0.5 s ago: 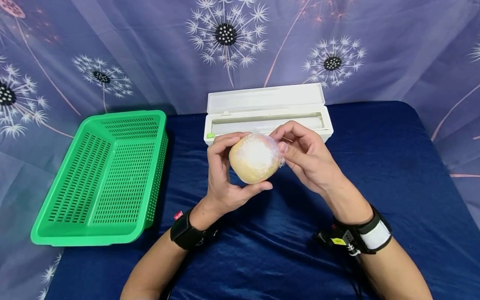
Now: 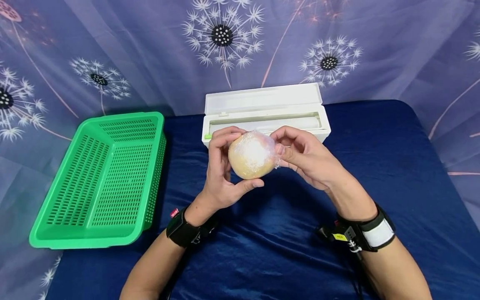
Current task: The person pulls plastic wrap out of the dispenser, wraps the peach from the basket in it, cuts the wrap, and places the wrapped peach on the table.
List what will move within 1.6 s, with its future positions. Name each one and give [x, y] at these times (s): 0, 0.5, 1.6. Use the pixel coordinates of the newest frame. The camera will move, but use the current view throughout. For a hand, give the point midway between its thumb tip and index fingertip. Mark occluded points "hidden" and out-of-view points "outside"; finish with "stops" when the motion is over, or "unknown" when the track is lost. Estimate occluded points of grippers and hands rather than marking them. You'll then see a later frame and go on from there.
peach in plastic wrap: [253, 155] [260, 154] [264, 170]
left hand: [253, 157] [260, 155] [260, 171]
right hand: [272, 145] [280, 148] [280, 164]

